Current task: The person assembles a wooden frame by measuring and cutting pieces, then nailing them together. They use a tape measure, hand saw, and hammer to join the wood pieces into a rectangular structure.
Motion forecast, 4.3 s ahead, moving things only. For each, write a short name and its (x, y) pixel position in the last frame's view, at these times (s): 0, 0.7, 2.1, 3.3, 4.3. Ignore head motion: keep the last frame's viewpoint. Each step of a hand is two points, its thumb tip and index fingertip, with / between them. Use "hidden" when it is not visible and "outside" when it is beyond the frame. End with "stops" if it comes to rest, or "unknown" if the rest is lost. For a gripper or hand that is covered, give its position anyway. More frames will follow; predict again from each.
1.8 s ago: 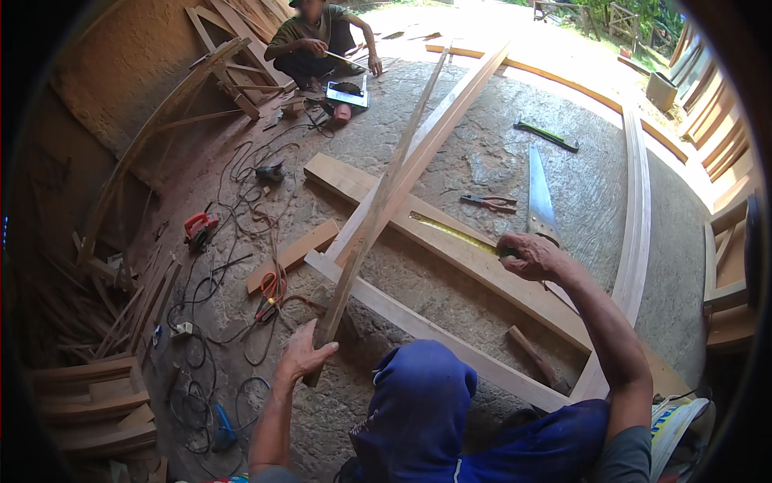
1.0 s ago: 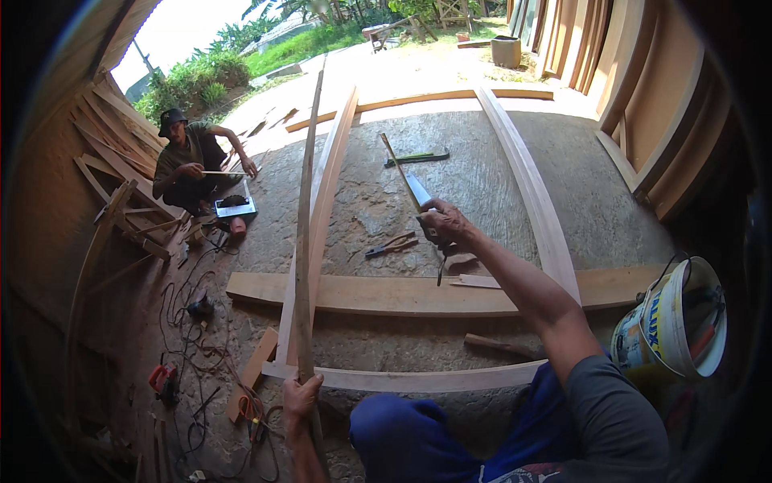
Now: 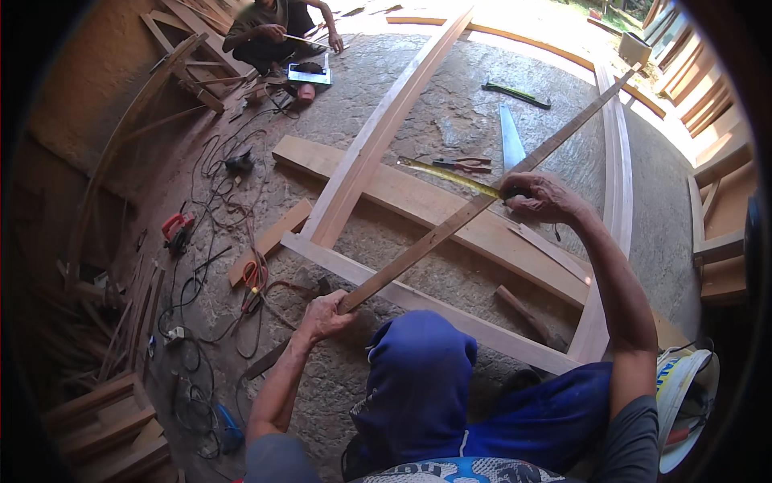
long dark wooden strip: (444, 231) (376, 279) (462, 214) (423, 220) (442, 209)
green tape measure: (514, 193) (405, 277) (491, 202) (485, 195) (479, 203)
left hand: (361, 316)/(353, 300) (310, 316)/(314, 314) (280, 292)/(278, 288) (385, 241)/(376, 255) (417, 223)/(419, 228)
right hand: (516, 204)/(509, 195) (409, 286)/(405, 280) (485, 206)/(476, 207) (484, 199)/(467, 202) (477, 208)/(463, 211)

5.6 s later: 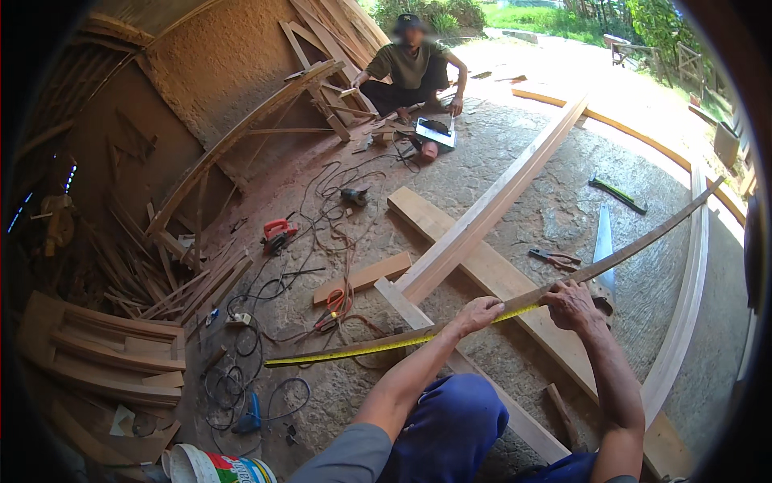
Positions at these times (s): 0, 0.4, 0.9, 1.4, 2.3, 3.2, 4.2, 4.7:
long dark wooden strip: (513, 304) (517, 299) (527, 295) (523, 295) (523, 296) (509, 302) (475, 324) (472, 321)
green tape measure: (558, 302) (555, 300) (557, 301) (555, 301) (555, 302) (522, 349) (566, 349) (566, 351)
left hand: (500, 305)/(498, 303) (495, 307)/(493, 304) (512, 303)/(509, 300) (511, 304)/(506, 310) (509, 304)/(507, 312) (508, 305)/(506, 310) (523, 304)/(518, 308) (521, 304)/(516, 306)
right hand: (553, 303)/(541, 302) (550, 304)/(539, 299) (547, 306)/(538, 300) (546, 305)/(537, 300) (545, 307)/(537, 301) (520, 357)/(513, 349) (574, 334)/(575, 316) (600, 319)/(598, 301)

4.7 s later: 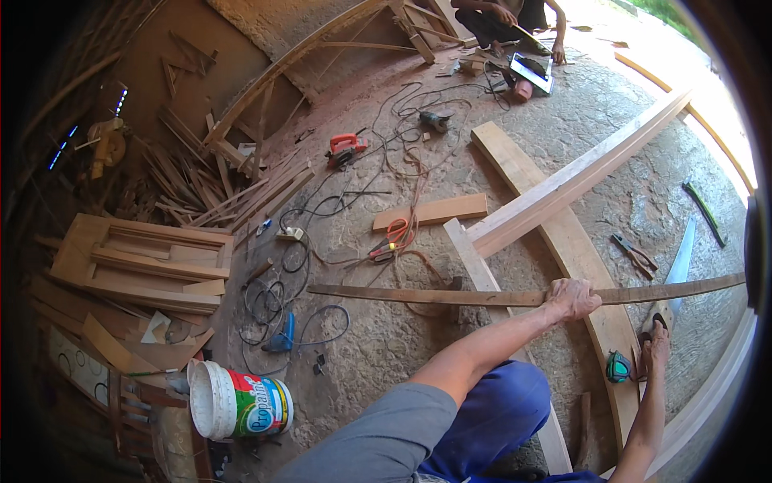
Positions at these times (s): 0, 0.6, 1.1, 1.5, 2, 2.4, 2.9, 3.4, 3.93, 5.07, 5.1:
long dark wooden strip: (537, 298) (577, 298) (584, 300) (565, 302) (560, 310) (544, 313) (585, 301) (585, 297) stops
hand saw with wooden handle: (677, 275) (673, 306) (699, 367) hidden (381, 228) (485, 174) (632, 336) (621, 363) (624, 361) (622, 340) (623, 319)
left hand: (591, 298)/(584, 297) (583, 297)/(576, 298) (584, 302)/(578, 305) (585, 303)/(579, 304) (591, 306)/(586, 309) (594, 321)/(591, 324) (583, 300)/(577, 301) (580, 295)/(570, 299) stops
right hand: (651, 340)/(656, 320) (652, 373)/(650, 347) (666, 437)/(685, 399) unknown

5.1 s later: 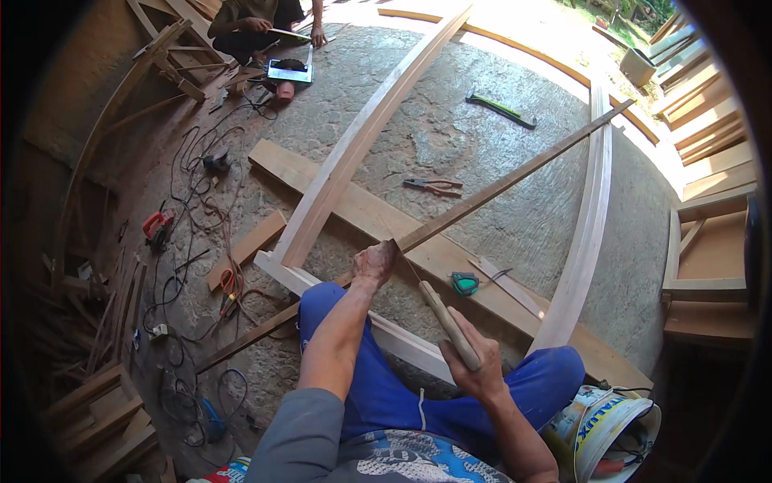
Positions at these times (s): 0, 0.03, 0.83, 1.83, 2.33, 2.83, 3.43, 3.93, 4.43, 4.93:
long dark wooden strip: (404, 244) (404, 242) (405, 248) (410, 247) (412, 247) (416, 245) (411, 245) (424, 244) (407, 248) (408, 249)
hand saw with wooden handle: (422, 284) (413, 267) (437, 324) (423, 305) (422, 284) (412, 261) (403, 256) (421, 267) (411, 274) (418, 287)
right hand: (443, 348)/(452, 313) (439, 340)/(448, 305) (458, 377)/(464, 343) (459, 371)/(461, 339) (441, 353)/(451, 319) (428, 326)/(437, 292) (429, 324)/(438, 290) (428, 340)/(435, 305) (433, 334)/(439, 301) (437, 352)/(446, 317)

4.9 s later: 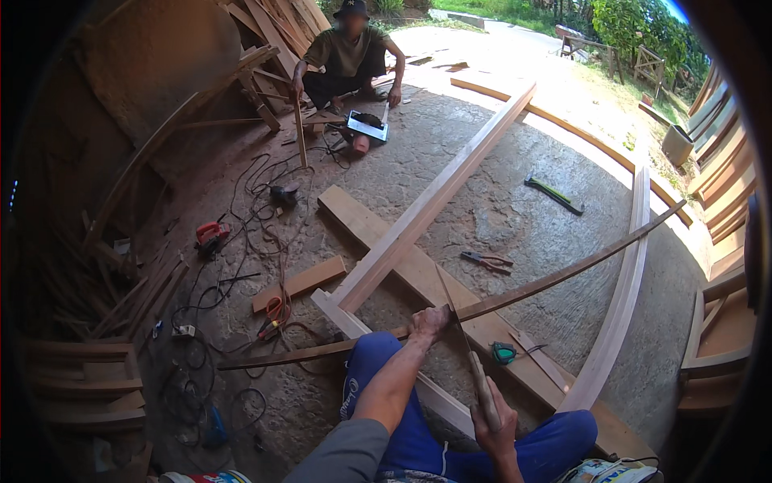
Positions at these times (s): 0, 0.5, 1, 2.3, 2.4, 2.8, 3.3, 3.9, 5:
long dark wooden strip: (458, 315) (458, 314) (455, 315) (462, 319) (462, 314) (461, 316) (346, 341) (358, 342) (351, 349)
hand saw with wooden handle: (470, 348) (471, 350) (469, 350) (472, 339) (473, 345) (479, 364) (482, 381) (466, 359) (466, 369)
left hand: (442, 319)/(443, 316) (440, 317)/(441, 314) (441, 315)/(440, 315) (451, 311)/(446, 314) (451, 308)/(447, 312) (452, 305)/(443, 316) (437, 283)/(431, 300) (478, 303)/(463, 296) (474, 304)/(474, 293)
right hand: (476, 406)/(490, 377) (480, 409)/(492, 378) (477, 410)/(492, 380) (470, 395)/(488, 367) (474, 401)/(493, 373) (478, 428)/(498, 399) (490, 447)/(509, 420) (507, 366)/(503, 376) (482, 377)/(486, 387)

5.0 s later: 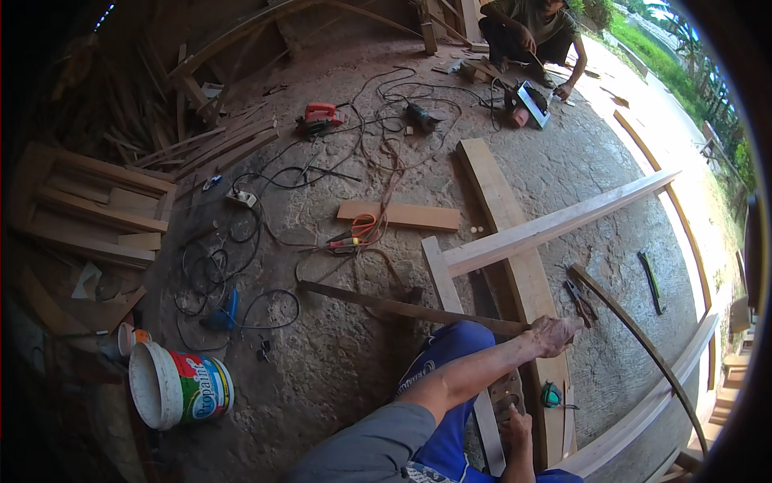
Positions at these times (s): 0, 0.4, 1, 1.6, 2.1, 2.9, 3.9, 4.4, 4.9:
long dark wooden strip: (428, 314) (416, 236) (392, 236) (445, 268) (437, 271) (429, 274) (444, 280) (440, 270) (424, 272)
dark wooden strip offcut: (651, 350) (651, 350) (651, 350) (651, 350) (651, 350) (651, 350) (660, 403) (623, 480) (635, 472)
hand saw with wooden handle: (504, 386) (499, 370) (496, 353) (490, 356) stops
left hand: (565, 342)/(571, 332) (542, 303)/(548, 297) (464, 292)/(473, 286) (504, 321)/(508, 311) (474, 316)/(478, 303) (467, 309)/(473, 303) (465, 293)/(468, 287) (467, 284)/(469, 278) (461, 303)/(465, 295)
right hand: (513, 403)/(508, 412) (511, 403)/(508, 413) (513, 401)/(506, 408) (542, 382)/(539, 380) (572, 366)/(569, 365) (603, 294)/(604, 293) (657, 382)/(655, 396) (604, 479)/(613, 482) (580, 451)/(602, 446)

